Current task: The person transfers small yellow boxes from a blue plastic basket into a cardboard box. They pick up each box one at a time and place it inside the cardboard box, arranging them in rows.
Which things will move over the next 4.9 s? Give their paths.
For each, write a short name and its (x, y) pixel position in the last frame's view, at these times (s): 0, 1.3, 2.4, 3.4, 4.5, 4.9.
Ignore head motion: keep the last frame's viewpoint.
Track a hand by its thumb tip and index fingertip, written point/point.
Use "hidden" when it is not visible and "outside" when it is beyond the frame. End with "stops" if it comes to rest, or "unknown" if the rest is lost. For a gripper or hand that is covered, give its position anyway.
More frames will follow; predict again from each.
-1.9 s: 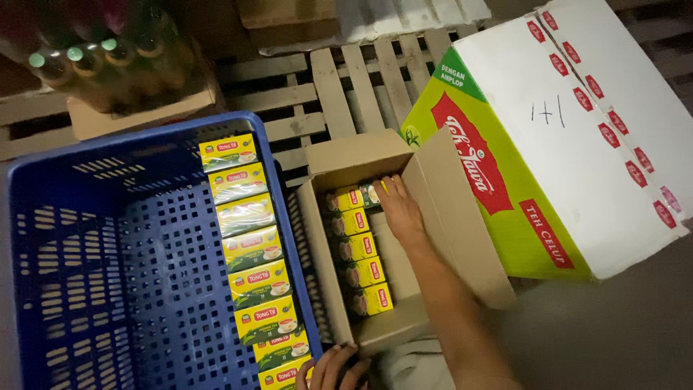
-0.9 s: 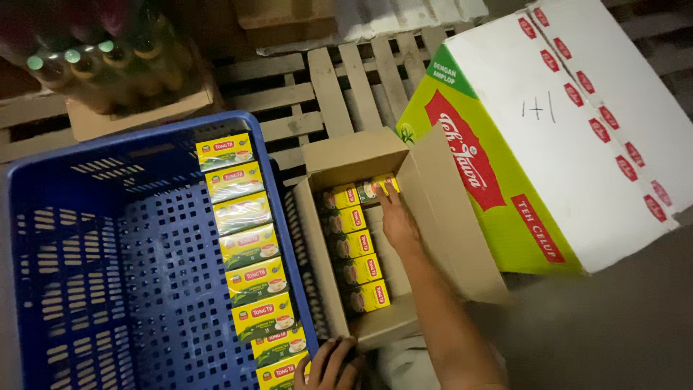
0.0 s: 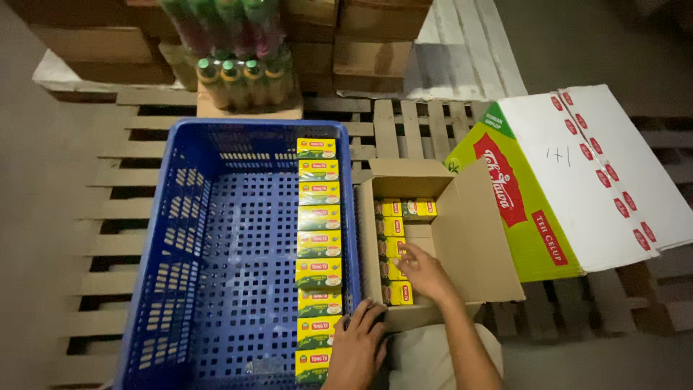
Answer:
small yellow tea box: (318, 272) (310, 280) (358, 288) (419, 225) (413, 229) (419, 227)
left hand: (384, 344)/(386, 329) (307, 281)/(291, 273) (355, 309)/(340, 271) (396, 322)/(400, 296) (389, 319)/(389, 310) (391, 328)/(394, 302)
right hand: (397, 262)/(398, 247) (392, 279)/(394, 264) (370, 318)/(369, 266) (424, 227)/(420, 218) (417, 238)/(415, 214) (425, 242)/(415, 228)

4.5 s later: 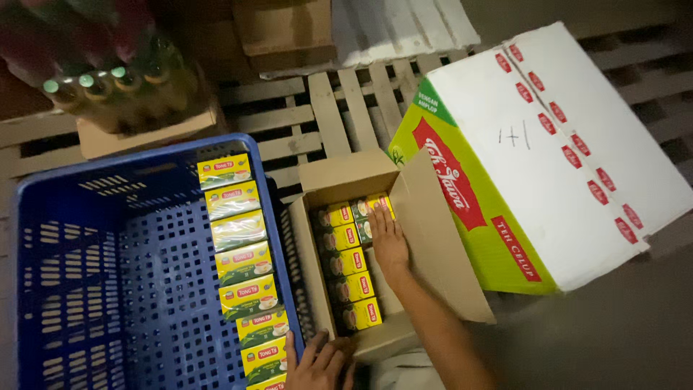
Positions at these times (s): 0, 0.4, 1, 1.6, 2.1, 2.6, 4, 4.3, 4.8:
small yellow tea box: (249, 296) (249, 296) (249, 296) (249, 302) (241, 313) (215, 358) (379, 250) stops
left hand: (353, 361)/(350, 350) (355, 373)/(353, 342) outside/(239, 354) (247, 299)/(227, 290) (238, 322)/(224, 302) (221, 377)/(194, 337) (359, 380)/(360, 349) stops
right hand: (379, 235)/(371, 210) (386, 243)/(373, 228) (358, 304)/(359, 289) (346, 289)/(355, 272) (349, 287)/(361, 268) (326, 300)/(325, 276) (394, 248)/(377, 232) (392, 247)/(373, 233) (385, 272)/(380, 244)

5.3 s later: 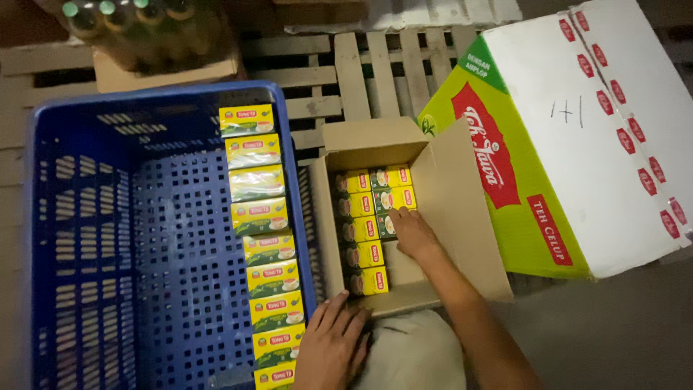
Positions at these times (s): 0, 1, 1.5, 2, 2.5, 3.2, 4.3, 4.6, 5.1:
small yellow tea box: (260, 217) (260, 217) (263, 219) (259, 222) (236, 228) (274, 274) (402, 248) (397, 246) (394, 248)
left hand: (366, 336)/(368, 311) (280, 328)/(281, 303) (246, 216)/(226, 210) (251, 219)/(249, 217) (232, 226)/(226, 221) (268, 310)/(239, 265) (359, 335)/(360, 306) (352, 331)/(358, 309) (354, 330)/(349, 314)
right hand: (402, 245)/(391, 218) (340, 253)/(344, 239) (346, 244)/(359, 233) (348, 244)/(361, 236) (352, 242)/(364, 233) (354, 243)/(346, 231) (414, 250)/(402, 233) (407, 250)/(391, 223) (403, 245)/(398, 244)

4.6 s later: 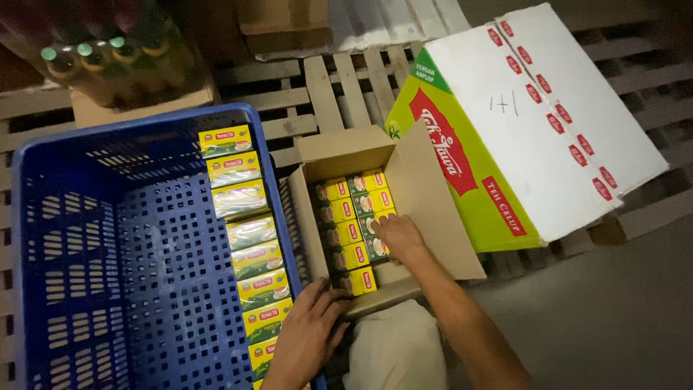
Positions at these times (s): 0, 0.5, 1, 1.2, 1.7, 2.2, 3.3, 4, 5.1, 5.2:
small yellow tea box: (239, 198) (239, 198) (239, 198) (239, 198) (239, 198) (239, 198) (235, 205) (225, 250) (382, 245) (389, 253)
left hand: (346, 324)/(349, 302) (347, 324)/(341, 309) (346, 321)/(339, 306) (346, 322)/(341, 311) (348, 326)/(346, 303) (281, 315)/(287, 303) (233, 199)/(225, 207) (218, 280)/(198, 241) (344, 321)/(355, 282) (353, 334)/(360, 298)
right hand: (392, 248)/(374, 225) (388, 245)/(384, 245) (389, 253)/(383, 248) (388, 257)/(385, 250) (380, 247)/(369, 242) (355, 263)/(356, 253) (356, 260)/(355, 247) (353, 253)/(348, 241) (392, 262)/(380, 232) (403, 271)/(388, 238)

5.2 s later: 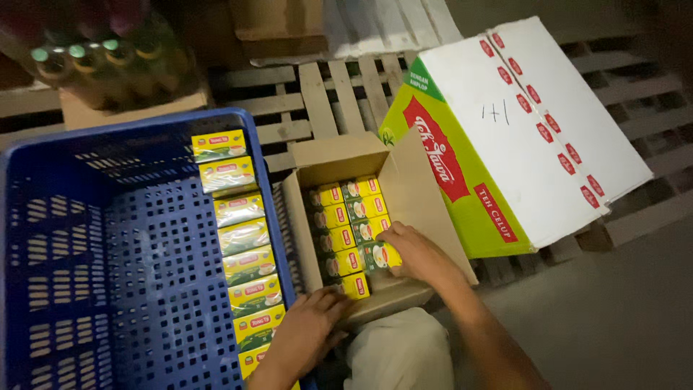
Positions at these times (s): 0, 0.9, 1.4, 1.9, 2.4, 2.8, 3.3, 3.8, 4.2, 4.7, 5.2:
small yellow tea box: (382, 256) (382, 277) (383, 278) (383, 278) (381, 278) stops
small yellow tea box: (226, 174) (226, 174) (226, 174) (226, 174) (226, 174) (226, 174) (226, 174) (226, 174) (231, 174) (224, 181) (181, 222)
left hand: (345, 337)/(353, 300) (338, 324)/(350, 310) (337, 326)/(352, 310) (340, 325)/(352, 310) (350, 335)/(351, 309) (350, 334)/(347, 313) (337, 326)/(346, 310) (232, 272)/(235, 259) (210, 174)/(194, 182) (219, 177)/(212, 180) (188, 243)/(158, 221)
right hand: (396, 274)/(381, 241) (394, 276)/(379, 264) (387, 277)/(372, 241) (387, 283)/(362, 234) (374, 292)/(365, 236) (375, 291)/(363, 236) (327, 248)/(316, 220) (322, 249)/(322, 229) (331, 253)/(335, 230) (329, 254)/(333, 232) (324, 253)/(330, 230)

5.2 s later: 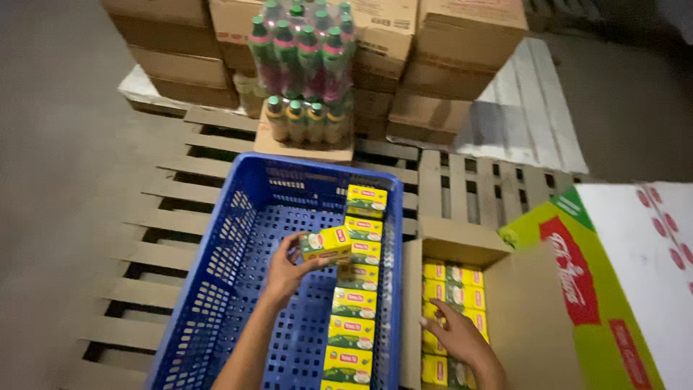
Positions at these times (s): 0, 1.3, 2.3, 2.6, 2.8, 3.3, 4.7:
small yellow tea box: (326, 244) (465, 331) (433, 263) stops
left hand: (324, 262)/(309, 236) (413, 351)/(424, 320) (425, 374)/(430, 364) (423, 375)/(429, 366) (421, 371)/(431, 365) (427, 370)/(433, 364) (362, 252)/(366, 248)
right hand: (423, 319)/(429, 301) (461, 351)/(468, 317) (431, 279)/(430, 260) (439, 279)/(431, 257) (436, 281)/(431, 261) (439, 277)/(436, 264) (434, 315)/(430, 301)

